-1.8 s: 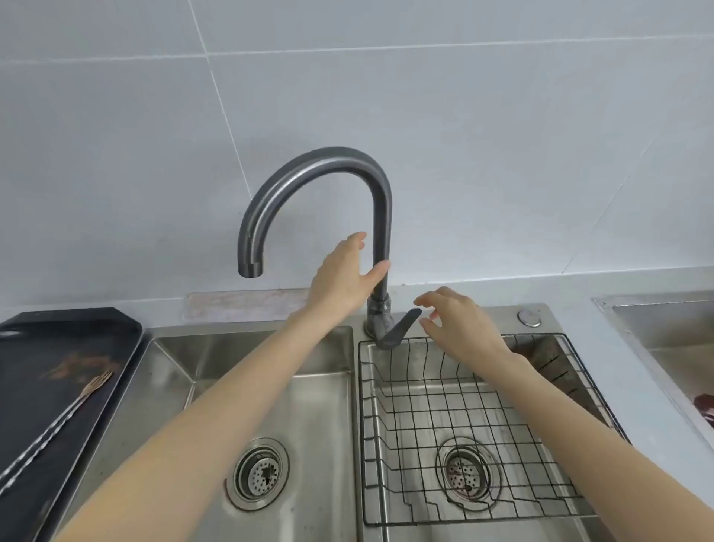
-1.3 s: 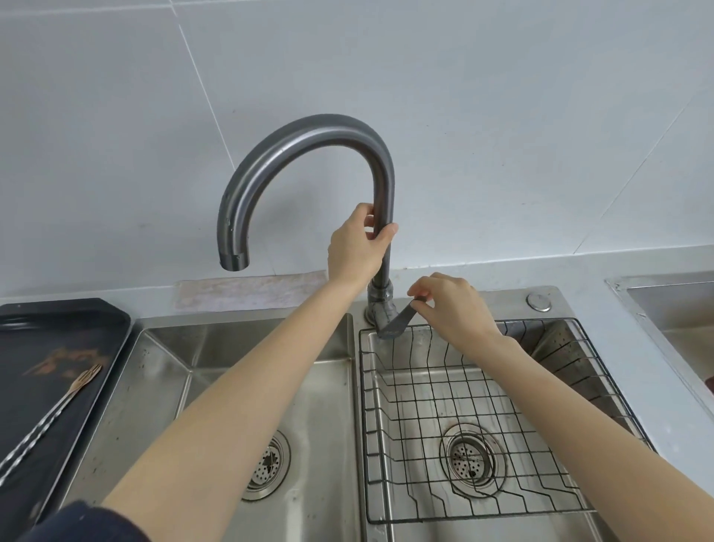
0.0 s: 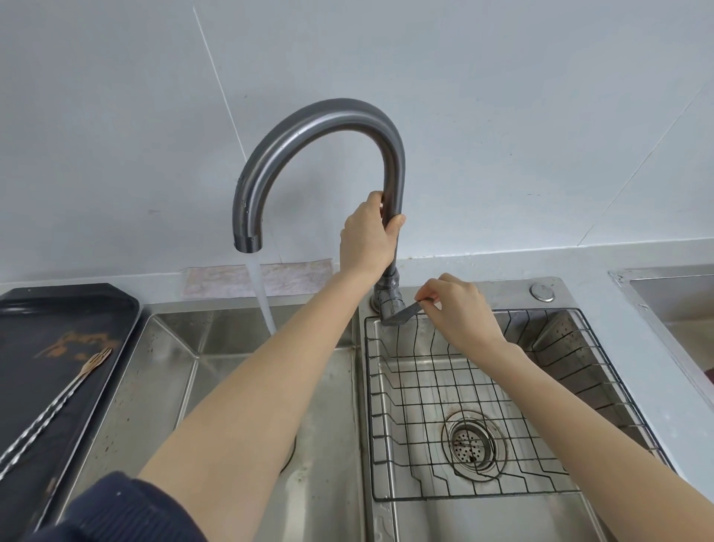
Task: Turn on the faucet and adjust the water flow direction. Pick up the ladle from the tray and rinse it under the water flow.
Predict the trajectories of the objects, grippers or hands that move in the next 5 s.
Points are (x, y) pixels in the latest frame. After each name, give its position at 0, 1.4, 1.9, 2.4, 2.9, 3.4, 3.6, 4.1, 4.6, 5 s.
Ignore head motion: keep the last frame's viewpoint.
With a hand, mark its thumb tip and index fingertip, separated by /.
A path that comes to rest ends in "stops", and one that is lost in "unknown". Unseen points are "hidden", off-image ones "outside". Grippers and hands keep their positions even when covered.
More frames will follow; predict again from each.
dark gray faucet lever: (406, 313) (424, 307) stops
long twisted metal bar spoon with fork end: (39, 420) (39, 420) (39, 420) (39, 420) (44, 431) (36, 418) (47, 406) (141, 416) (260, 408) (274, 398)
left hand: (401, 213)/(385, 200) (180, 410)/(182, 359) (44, 414)/(55, 375) (5, 432)/(17, 418) (10, 433)/(22, 424) (11, 422)/(21, 413) (18, 418)/(32, 407) (124, 419)/(140, 410) (252, 397)/(258, 399) (266, 395)/(273, 397)
right hand: (426, 299)/(417, 298) (234, 429)/(260, 374) (105, 420)/(130, 393) (40, 416)/(44, 405) (35, 422)/(40, 411) (22, 405)/(29, 397) (26, 399)/(51, 383) (132, 400)/(131, 394) (256, 377)/(259, 361) (267, 339)/(278, 329)

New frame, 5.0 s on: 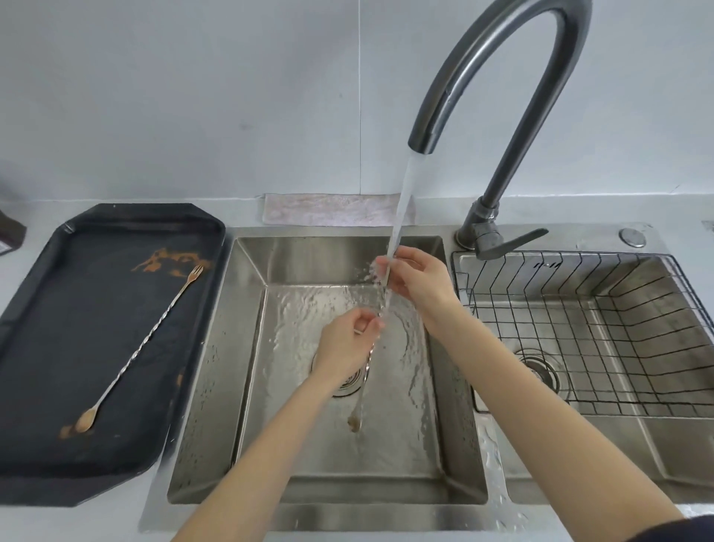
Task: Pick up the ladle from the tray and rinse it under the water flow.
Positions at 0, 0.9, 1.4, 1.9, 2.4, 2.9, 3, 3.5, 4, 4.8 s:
long twisted metal bar spoon with fork end: (378, 318) (373, 312) (384, 290) (381, 260) (348, 267) (344, 296) (349, 300) (376, 290) (387, 306) (395, 279)
left hand: (378, 314)/(380, 317) (368, 311)/(383, 326) (384, 272)/(398, 272) (377, 250)/(387, 243) (337, 269)/(342, 267) (341, 302)/(348, 301) (348, 308)/(356, 311) (392, 271)/(388, 268) (393, 270)/(400, 285) (401, 240)/(406, 243)
right hand: (381, 261)/(385, 254) (382, 255)/(378, 252) (396, 271)/(378, 269) (432, 284)/(406, 300) (420, 247)/(401, 250) (384, 256)/(375, 251) (384, 250)/(376, 249) (386, 247)/(386, 246) (392, 225)/(392, 233) (388, 224)/(390, 215)

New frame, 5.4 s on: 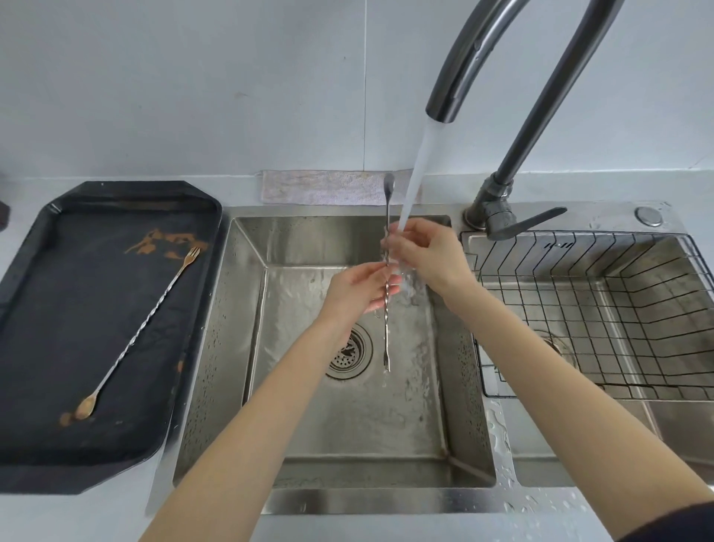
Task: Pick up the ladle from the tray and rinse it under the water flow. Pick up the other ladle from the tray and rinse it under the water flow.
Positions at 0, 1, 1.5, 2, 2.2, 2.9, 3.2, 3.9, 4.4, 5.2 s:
long twisted metal bar spoon with fork end: (387, 274) (366, 334) (358, 355) stops
long twisted metal bar spoon with fork end: (141, 329) (141, 329) (141, 329) (141, 329) (141, 329) (141, 329) (141, 329) (135, 338) (135, 342) (259, 322)
left hand: (392, 266)/(398, 266) (359, 331)/(364, 325) (351, 348)/(354, 343) (344, 346)/(355, 343) (336, 350)/(338, 339) (257, 327)/(260, 304) (165, 329)/(170, 307) (115, 351)/(118, 346) (122, 355)/(128, 347) (250, 354)/(250, 350)
right hand: (387, 239)/(383, 232) (369, 357)/(369, 358) (364, 373)/(363, 368) (368, 371)/(360, 366) (362, 371)/(358, 363) (311, 356)/(304, 338) (238, 345)/(233, 333) (146, 345)/(155, 342) (133, 335)/(143, 329) (264, 290)/(257, 293)

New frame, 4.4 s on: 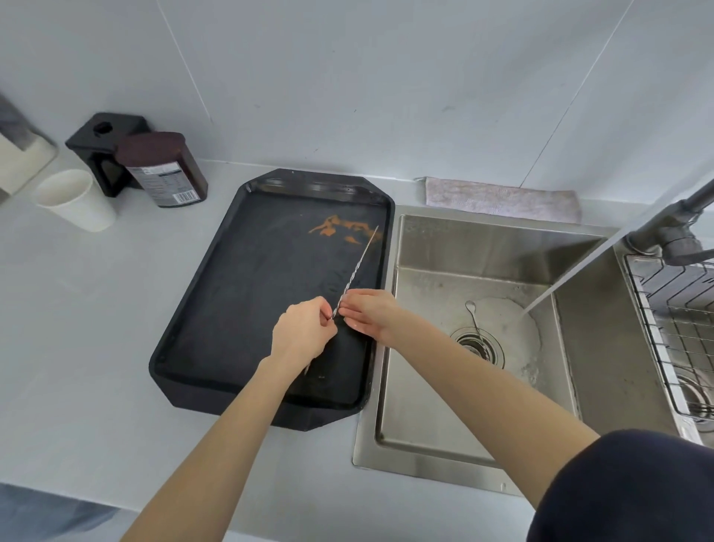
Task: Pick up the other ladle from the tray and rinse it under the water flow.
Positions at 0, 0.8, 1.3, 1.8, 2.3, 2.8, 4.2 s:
long twisted metal bar spoon with fork end: (338, 307) (486, 300) (565, 321) (561, 308) (567, 305) (580, 293) (556, 224)
left hand: (328, 317)/(328, 311) (470, 329)/(471, 326) (543, 346)/(547, 346) (544, 323)/(551, 330) (553, 327)/(547, 332) (559, 324)/(550, 324) (592, 227)/(606, 222)
right hand: (343, 300)/(340, 298) (497, 272)/(498, 273) (599, 273)/(603, 266) (577, 263)/(586, 256) (608, 241)/(610, 238) (640, 207)/(647, 205) (646, 229)/(630, 241)

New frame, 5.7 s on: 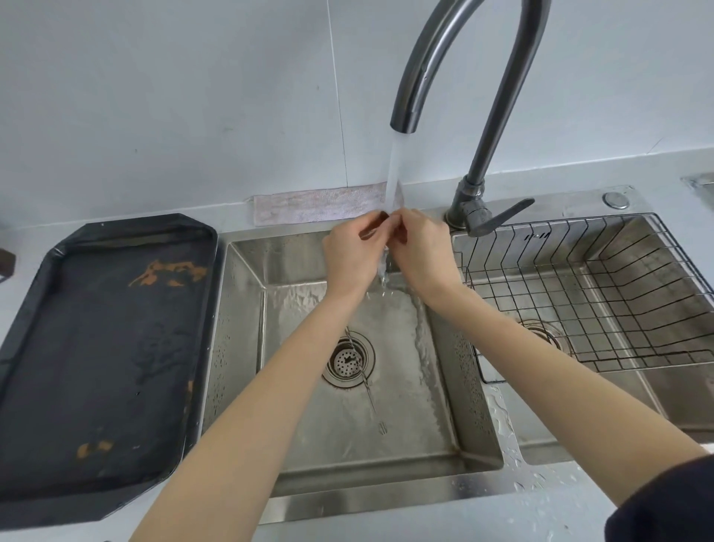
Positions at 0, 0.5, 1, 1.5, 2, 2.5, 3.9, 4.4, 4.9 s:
long twisted metal bar spoon with fork end: (382, 263) (398, 276) (388, 259) (387, 257) (366, 281) (338, 332) (339, 371) (341, 379) (341, 379)
left hand: (396, 212)/(392, 215) (380, 198)/(386, 196) (399, 208)/(405, 217) (391, 204)/(398, 208) (362, 262)/(369, 262) (332, 319)/(333, 311) (331, 356)/(331, 353) (329, 340)/(329, 331) (360, 310)/(359, 289)
right hand: (396, 225)/(393, 228) (390, 245)/(391, 230) (388, 265)/(378, 273) (387, 270)/(376, 275) (371, 305)/(364, 310) (342, 350)/(344, 360) (355, 365)/(349, 357) (383, 345)/(379, 328) (427, 320)/(418, 299)

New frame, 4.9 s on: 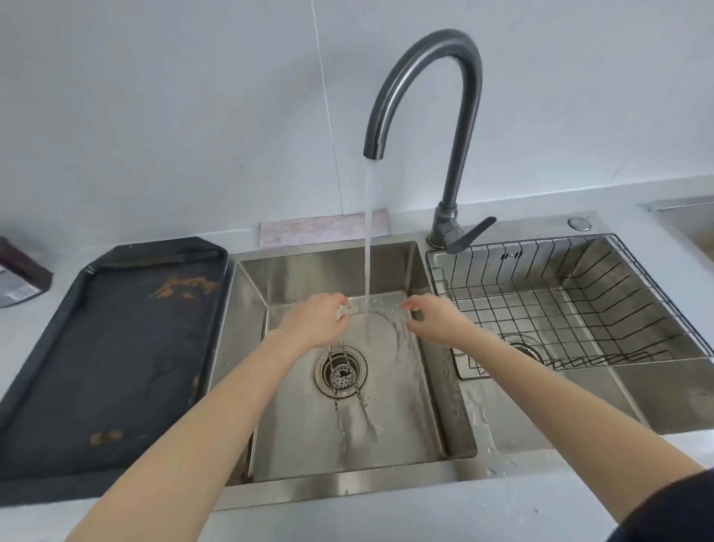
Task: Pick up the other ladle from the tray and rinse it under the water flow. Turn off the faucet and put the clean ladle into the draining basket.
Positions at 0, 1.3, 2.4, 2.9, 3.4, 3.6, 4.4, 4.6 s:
left hand: (346, 310)/(347, 295) (463, 174)/(439, 153) (470, 148)/(453, 145) (455, 181)/(436, 161) (384, 259)/(370, 241) (350, 292)/(341, 274) (320, 365)/(319, 365) (328, 371)/(326, 374)
right hand: (406, 320)/(400, 305) (489, 216)/(483, 215) (489, 208)/(481, 205) (482, 212)/(473, 199) (424, 265)/(411, 256) (398, 294)/(389, 282) (362, 353)/(358, 354) (357, 365)/(356, 367)

